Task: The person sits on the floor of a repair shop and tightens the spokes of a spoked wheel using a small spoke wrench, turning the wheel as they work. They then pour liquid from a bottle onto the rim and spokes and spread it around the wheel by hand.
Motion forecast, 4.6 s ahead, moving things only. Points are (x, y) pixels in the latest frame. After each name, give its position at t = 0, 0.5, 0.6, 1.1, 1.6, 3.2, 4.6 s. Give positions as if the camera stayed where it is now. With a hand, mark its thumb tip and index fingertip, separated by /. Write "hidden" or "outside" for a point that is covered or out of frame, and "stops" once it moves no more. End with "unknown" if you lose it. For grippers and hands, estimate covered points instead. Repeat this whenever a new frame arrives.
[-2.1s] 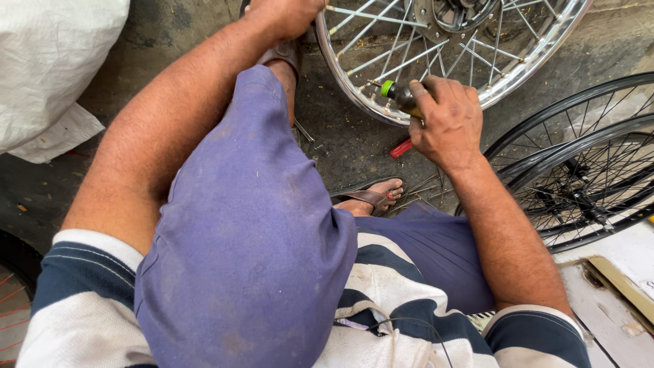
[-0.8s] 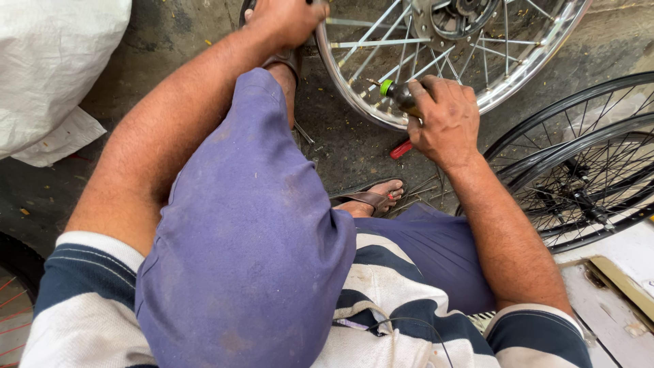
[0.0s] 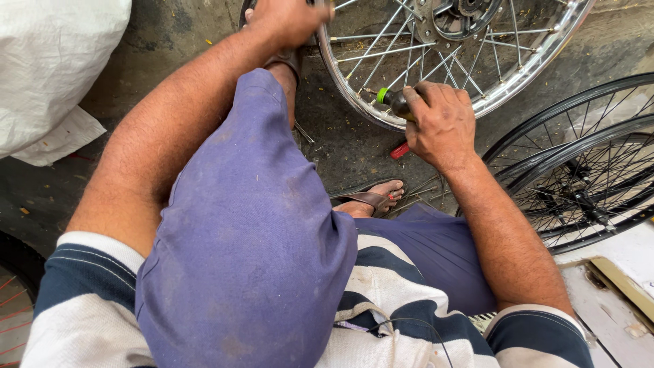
left hand: (331, 11)/(310, 5) (330, 15)/(315, 9) (330, 25)/(315, 10) (329, 36)/(316, 10) (331, 27)/(311, 13) (329, 8)/(313, 4) (330, 19)/(312, 9)

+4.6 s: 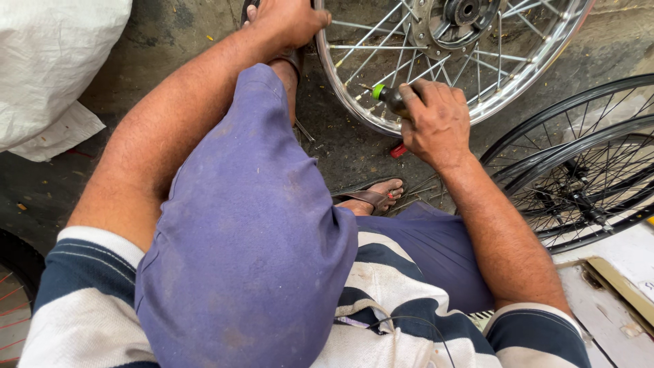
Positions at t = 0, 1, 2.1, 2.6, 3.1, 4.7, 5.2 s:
oil bottle with green cap: (405, 103) (402, 101) (400, 102) (391, 96) (393, 98) (401, 95) (397, 99)
left hand: (331, 17)/(313, 7) (326, 14)/(311, 5) (329, 6)/(313, 4) (330, 8)/(313, 5) (329, 5)/(316, 3) (334, 4)/outside (329, 31)/(316, 6)
right hand: (411, 117)/(404, 87) (407, 116)/(401, 86) (406, 120)/(399, 86) (394, 112)/(389, 79) (400, 113)/(392, 81) (408, 106)/(404, 78) (402, 114)/(396, 80)

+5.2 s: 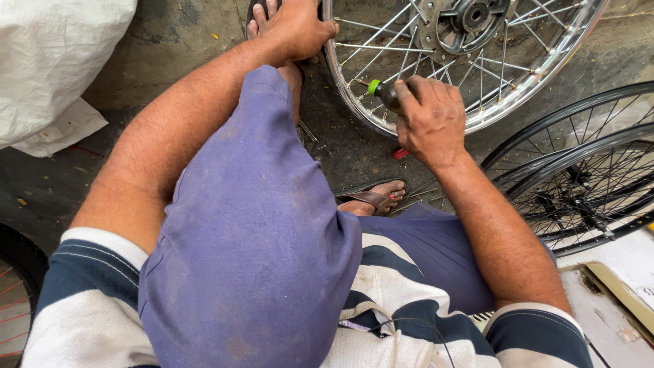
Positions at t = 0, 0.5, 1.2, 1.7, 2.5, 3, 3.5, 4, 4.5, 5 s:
chrome spoked wheel: (465, 25) (466, 21) outside (509, 21) outside outside outside outside outside outside
oil bottle with green cap: (400, 100) (397, 97) (487, 134) outside outside outside outside outside outside outside
left hand: (333, 31)/(320, 5) outside (318, 75)/(328, 70) (374, 58)/(390, 52) (632, 38)/outside outside outside outside outside outside
right hand: (405, 115)/(400, 82) (401, 112)/(399, 78) (464, 142)/(513, 110) outside outside outside outside outside outside outside

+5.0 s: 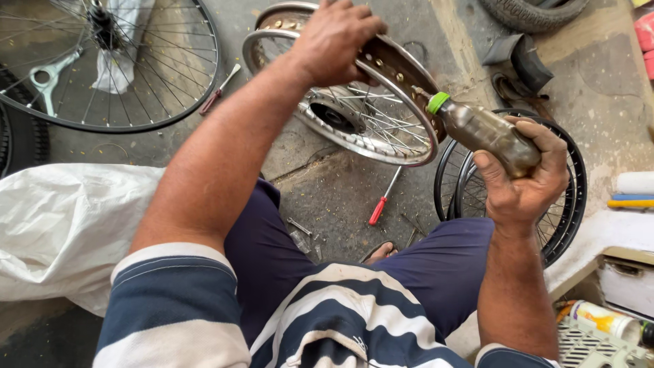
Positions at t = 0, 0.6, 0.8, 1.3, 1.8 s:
oil bottle with green cap: (488, 137) (465, 124) (465, 122) (485, 119) (471, 114)
left hand: (373, 76)/(382, 30) (370, 87)/(373, 32) (367, 85)/(372, 30) (351, 73)/(359, 20) (350, 82)/(357, 11)
right hand: (479, 153)/(517, 129) (455, 137)/(487, 113) (454, 135)/(486, 113) (479, 136)/(512, 113) (470, 133)/(500, 110)

